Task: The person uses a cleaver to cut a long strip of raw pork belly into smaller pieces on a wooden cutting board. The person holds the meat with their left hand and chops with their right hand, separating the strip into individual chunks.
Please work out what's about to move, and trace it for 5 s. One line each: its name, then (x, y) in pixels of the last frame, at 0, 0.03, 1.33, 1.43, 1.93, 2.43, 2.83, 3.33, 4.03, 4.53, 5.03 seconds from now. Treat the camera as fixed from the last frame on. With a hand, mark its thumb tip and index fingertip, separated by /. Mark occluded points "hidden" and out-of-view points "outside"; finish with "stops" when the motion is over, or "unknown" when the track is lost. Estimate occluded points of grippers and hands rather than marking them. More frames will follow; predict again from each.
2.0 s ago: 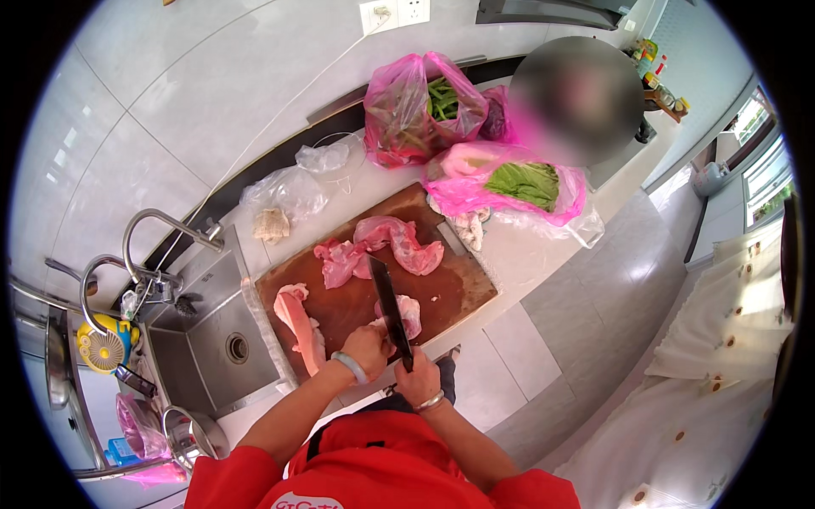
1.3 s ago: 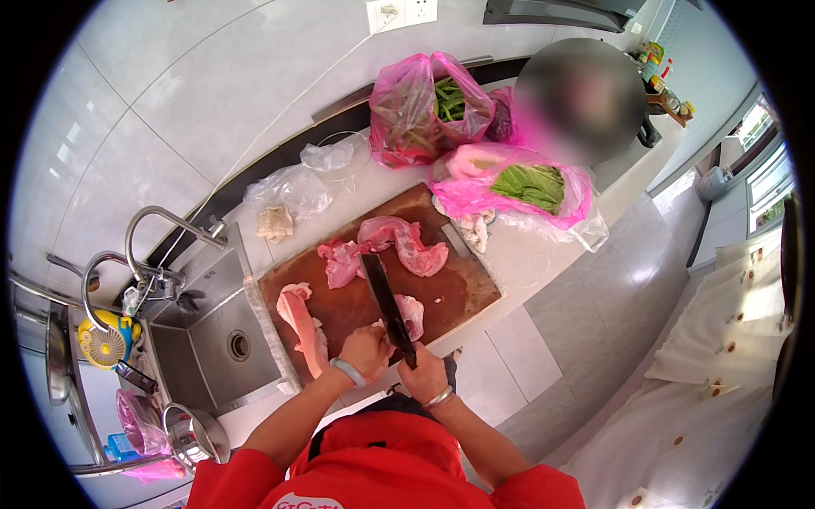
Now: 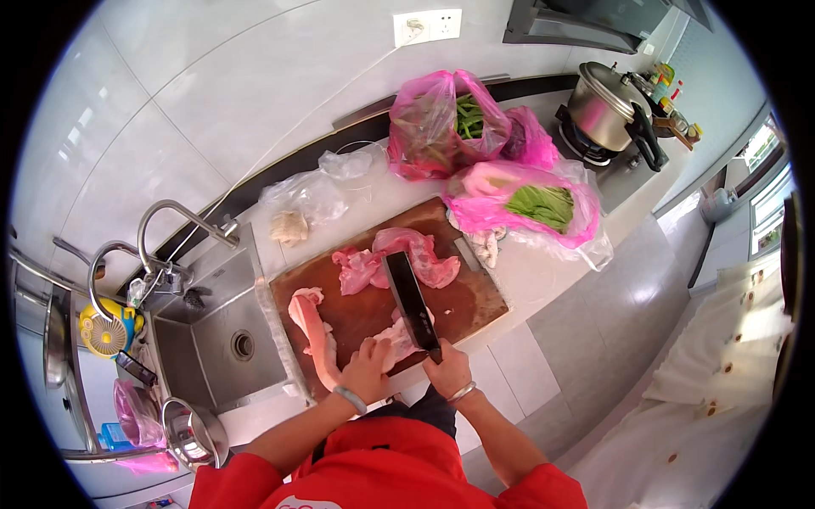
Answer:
black cleaver: (411, 302) (409, 301) (373, 323) (368, 328) (354, 325) (363, 319) (366, 322) (367, 293) (382, 301) (384, 307) (390, 285)
long strip of pork belly: (326, 365) (325, 366) (334, 381) (335, 383) (340, 385) (338, 384) (342, 387) (342, 389) (344, 388) (344, 387) (340, 380)
left hand: (383, 374)/(384, 344) (382, 375)/(384, 345) (411, 347)/(399, 350) (406, 349)/(395, 352) (397, 361)/(393, 358) (399, 352)/(389, 351) (404, 349)/(392, 348) (387, 365)/(384, 362) (409, 346)/(392, 344) (403, 352)/(391, 353) (379, 352)/(374, 355)
right hand: (427, 357)/(432, 350) (427, 356)/(432, 349) (422, 350)/(424, 342) (423, 351)/(425, 342) (402, 346)/(407, 334) (413, 345)/(416, 332) (412, 349)/(419, 341) (404, 329)/(400, 310) (414, 343)/(424, 337) (409, 351)/(417, 348) (405, 333)/(410, 328)

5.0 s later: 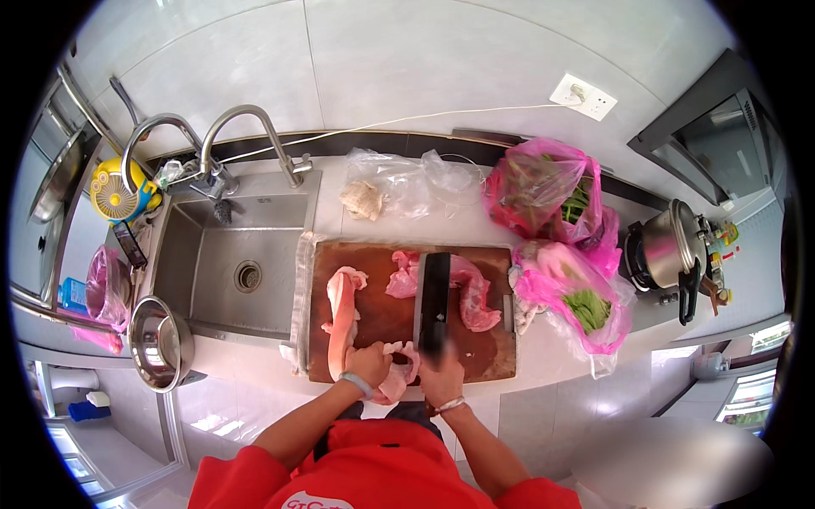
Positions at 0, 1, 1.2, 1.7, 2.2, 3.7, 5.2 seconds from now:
black cleaver: (433, 305) (399, 305) (405, 309) (382, 304) (435, 315) (435, 385) (428, 409)
long strip of pork belly: (337, 363) (335, 353) (331, 349) (331, 345) (338, 352) stops
left hand: (388, 356)/(380, 355) (382, 354)/(379, 357) (374, 344)/(370, 347) (376, 352)/(375, 356) (396, 357)/(403, 354) (385, 381)/(383, 372) (386, 387)/(392, 375)
right hand: (425, 353)/(429, 351) (392, 360)/(401, 356) (396, 362)/(404, 361) (380, 353)/(387, 351) (437, 366)/(446, 358) (433, 435)/(431, 429) (427, 457)/(426, 453)

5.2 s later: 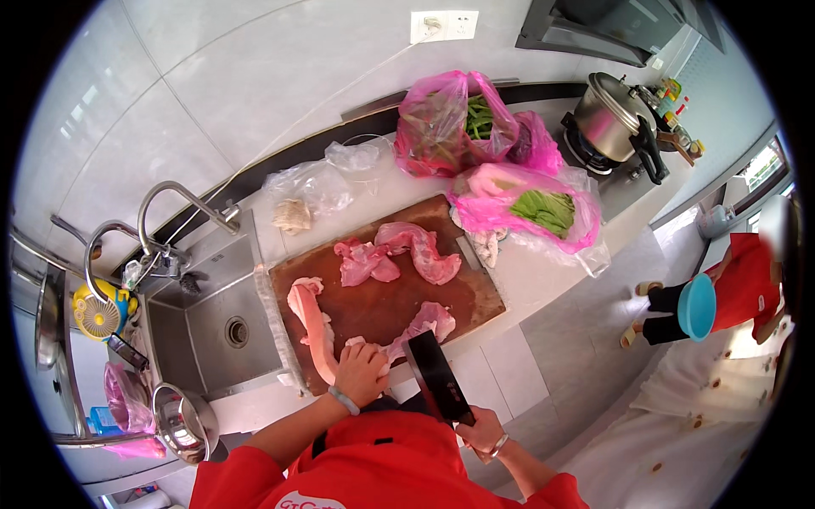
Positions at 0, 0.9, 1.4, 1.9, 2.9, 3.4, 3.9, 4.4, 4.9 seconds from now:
black cleaver: (437, 378) (426, 346) (418, 346) (409, 354) (418, 378) (433, 345) (425, 330) (408, 362) (403, 360)
long strip of pork belly: (325, 363) (325, 362) (324, 361) (323, 362) (320, 358) (322, 357) (319, 350) stops
left hand: (384, 373)/(384, 360) (387, 359)/(383, 351) (385, 359)/(382, 352) (379, 357)/(378, 351) (368, 363)/(365, 357) (380, 366)/(374, 355) (373, 361)/(370, 350) (372, 354)/(369, 351) (367, 358)/(368, 352)
right hand: (457, 425)/(456, 422) (439, 400)/(437, 397) (434, 399)/(433, 397) (428, 406)/(427, 405) (434, 430)/(433, 428) (445, 397)/(448, 394) (440, 383)/(443, 384) (426, 415)/(426, 414) (422, 416)/(424, 415)

